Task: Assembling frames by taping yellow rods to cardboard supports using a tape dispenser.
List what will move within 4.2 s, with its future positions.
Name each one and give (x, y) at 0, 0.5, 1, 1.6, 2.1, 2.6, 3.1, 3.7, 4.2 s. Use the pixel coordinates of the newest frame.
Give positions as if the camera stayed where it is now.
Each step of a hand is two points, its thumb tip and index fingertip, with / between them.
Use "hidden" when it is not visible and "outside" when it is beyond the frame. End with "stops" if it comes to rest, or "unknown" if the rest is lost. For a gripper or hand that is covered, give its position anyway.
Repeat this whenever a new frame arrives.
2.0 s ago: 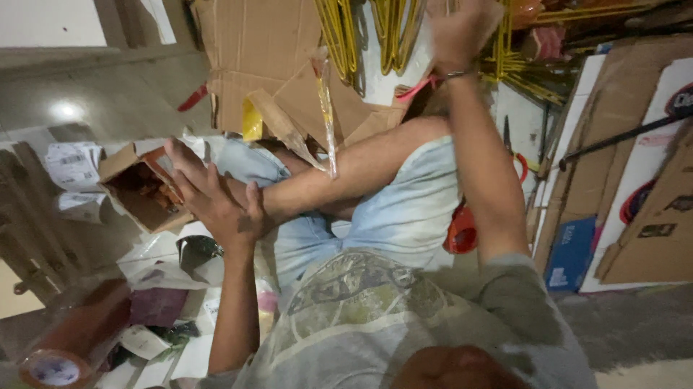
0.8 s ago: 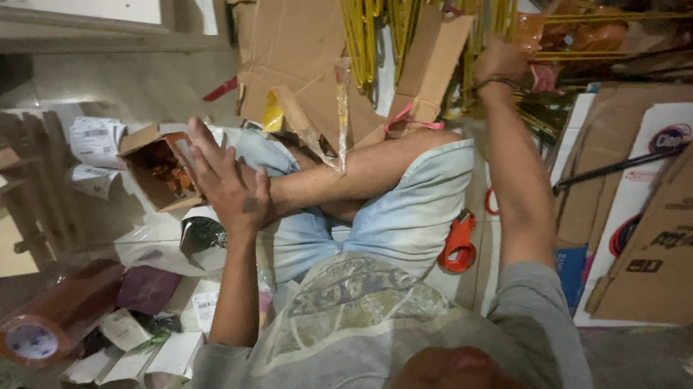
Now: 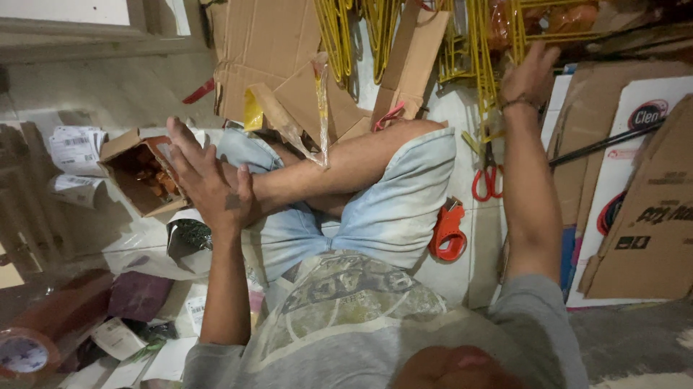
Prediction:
bundle of yellow wire frames: (498, 54) (496, 52) (497, 67) (512, 114) (237, 191) (236, 189) (249, 190) (264, 187) (264, 181)
left hand: (243, 166)/(209, 145) (242, 168)/(208, 146) (243, 171)/(211, 153) (356, 163)/(323, 130) (167, 191)/(186, 148) (181, 182)/(202, 165) (195, 159)/(242, 164) (250, 203)/(276, 161) (231, 210)/(270, 159)
right hand: (512, 60)/(535, 47) (510, 47)/(526, 54) (515, 84)/(516, 111) (507, 217)/(517, 227) (381, 214)/(403, 203) (358, 224)/(371, 197) (354, 214)/(375, 165) (364, 216)/(380, 171) (360, 218)/(380, 172)

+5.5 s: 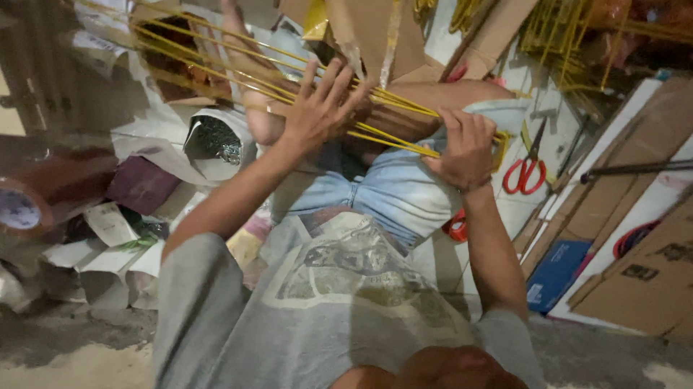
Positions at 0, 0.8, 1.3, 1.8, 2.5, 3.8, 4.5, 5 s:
bundle of yellow wire frames: (298, 86) (262, 77) (259, 76) (261, 78) (308, 96) (299, 92) (290, 85) (281, 86)
small brown cardboard piece: (388, 45) (388, 45) (371, 36) outside (536, 144) (510, 170) (544, 165) (544, 165)
left hand: (360, 104)/(369, 81) (392, 131)/(390, 98) (394, 124)/(391, 94) (386, 115)/(393, 90) (409, 135)/(421, 118) (405, 128)/(414, 114) (408, 130)/(415, 121) (405, 140)/(419, 120)
right hand: (422, 142)/(439, 108) (457, 99)/(464, 75) (372, 49)/outside outside (575, 178)/(590, 167) (539, 195)/(547, 193) (595, 188)/(625, 188) (596, 63)/(606, 69)

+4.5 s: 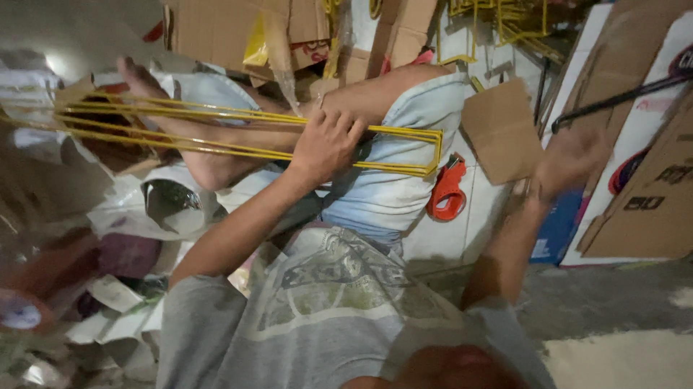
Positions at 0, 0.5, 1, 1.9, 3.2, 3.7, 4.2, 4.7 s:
bundle of yellow wire frames: (217, 131) (209, 134) (197, 137) (237, 140) (230, 133) (246, 136) (255, 138) (265, 142)
single yellow wire frame: hidden outside (589, 97) (233, 179) hidden hidden hidden hidden
small brown cardboard piece: (502, 132) (502, 132) (502, 132) (502, 132) (502, 132) (496, 136) (560, 134) (490, 141)
left hand: (351, 137)/(355, 126) (352, 147)/(358, 124) (369, 177)/(363, 116) (276, 186)/(263, 150) (329, 139)/(340, 112) (362, 141)/(365, 126) (358, 146)/(361, 131) (358, 156)/(368, 128)
right hand: (570, 134)/(600, 128) (537, 0)/(549, 4) (652, 217)/(648, 226) (411, 207)/(416, 190) (427, 154)/(445, 137) (506, 178)/(534, 169) (585, 197)/(618, 193) (536, 185)/(559, 174)

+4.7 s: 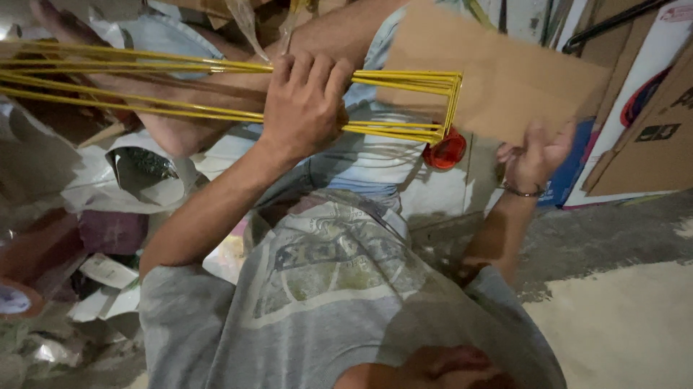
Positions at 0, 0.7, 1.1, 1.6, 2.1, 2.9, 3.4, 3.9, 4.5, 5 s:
bundle of yellow wire frames: (222, 90) (207, 83) (206, 83) (208, 83) (211, 79) (201, 76) (203, 78) (196, 97) (195, 96) (190, 94)
small brown cardboard piece: (487, 76) (461, 94) (453, 86) (434, 83) (399, 86) (409, 69) (415, 82) (424, 68) (419, 72) (416, 77)
left hand: (335, 100)/(342, 64) (344, 72)/(342, 65) (340, 77)/(342, 56) (345, 67)/(345, 55) (344, 65)/(343, 54) (419, 67)/(409, 33) (418, 48)/(407, 25) (426, 43)/(407, 47) (419, 51)/(407, 46) (420, 113)/(422, 25)
right hand: (539, 121)/(565, 108) (480, 148)/(501, 138) (457, 153)/(486, 134) (433, 147)/(463, 64) (412, 123)/(407, 82) (426, 88)/(416, 79) (430, 94)/(434, 94) (433, 71)/(474, 37) (433, 56)/(463, 22) (439, 54)/(451, 37)

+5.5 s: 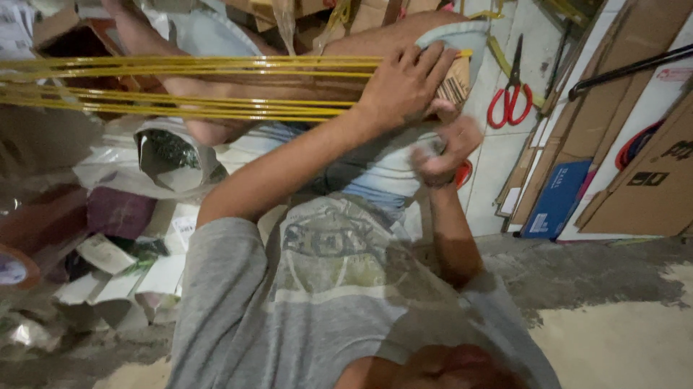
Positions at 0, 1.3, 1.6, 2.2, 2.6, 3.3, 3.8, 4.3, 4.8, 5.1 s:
bundle of yellow wire frames: (227, 86) (233, 74) (235, 65) (230, 79) (230, 81) (234, 91) (226, 85) (239, 78) (253, 83) (251, 69)
small brown cardboard piece: (453, 82) (448, 64) (456, 50) (442, 72) (443, 78) (448, 101) (444, 97) (463, 76) (474, 65) (471, 41)
orange-red tape dispenser: (462, 173) (462, 173) (462, 173) (462, 173) (462, 173) (531, 118) (463, 124) (446, 181) (455, 152) (457, 125)
left hand: (458, 109)/(453, 51) (422, 101)/(442, 38) (428, 86)/(435, 30) (428, 112)/(422, 54) (412, 89)/(419, 79) (422, 109)/(425, 109) (430, 108)/(432, 104) (415, 116)/(441, 62) (453, 81)/(464, 63) (424, 65)/(445, 28)
right hand: (430, 142)/(452, 126) (476, 79)/(454, 42) (442, 130)/(477, 44) (473, 98)/(446, 60) (473, 133)/(496, 119) (542, 167)/(615, 127) (488, 144)/(525, 108) (460, 205)/(471, 186) (474, 169)/(459, 168) (476, 141)/(462, 134)

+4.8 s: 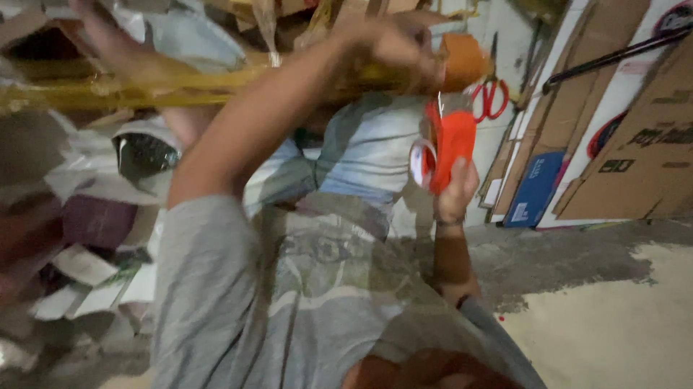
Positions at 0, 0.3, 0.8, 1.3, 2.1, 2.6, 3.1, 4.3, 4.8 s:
bundle of yellow wire frames: (238, 84) (238, 69) (243, 100) (240, 81) (242, 44) (249, 83) hidden (239, 66) (252, 62)
small brown cardboard piece: (457, 61) (455, 37) (473, 83) (461, 63) (468, 21) (488, 65) hidden (454, 64) (468, 67)
orange-red tape dispenser: (444, 146) (445, 120) (459, 160) (439, 165) (459, 80) (458, 125) (452, 144) (474, 114) (465, 155)
left hand: (439, 77)/(447, 59) (410, 61)/(429, 25) (423, 85)/(426, 69) (418, 64)/(458, 39) (414, 52)/(427, 11) (413, 72)/(439, 49) unknown
right hand: (462, 162)/(447, 161) (463, 134)/(448, 128) (482, 167)/(466, 165) (468, 164)/(440, 177) (481, 106)/(463, 93) (479, 151)/(459, 147) (470, 154)/(455, 159) (488, 127)/(475, 129) (479, 160)/(468, 171)

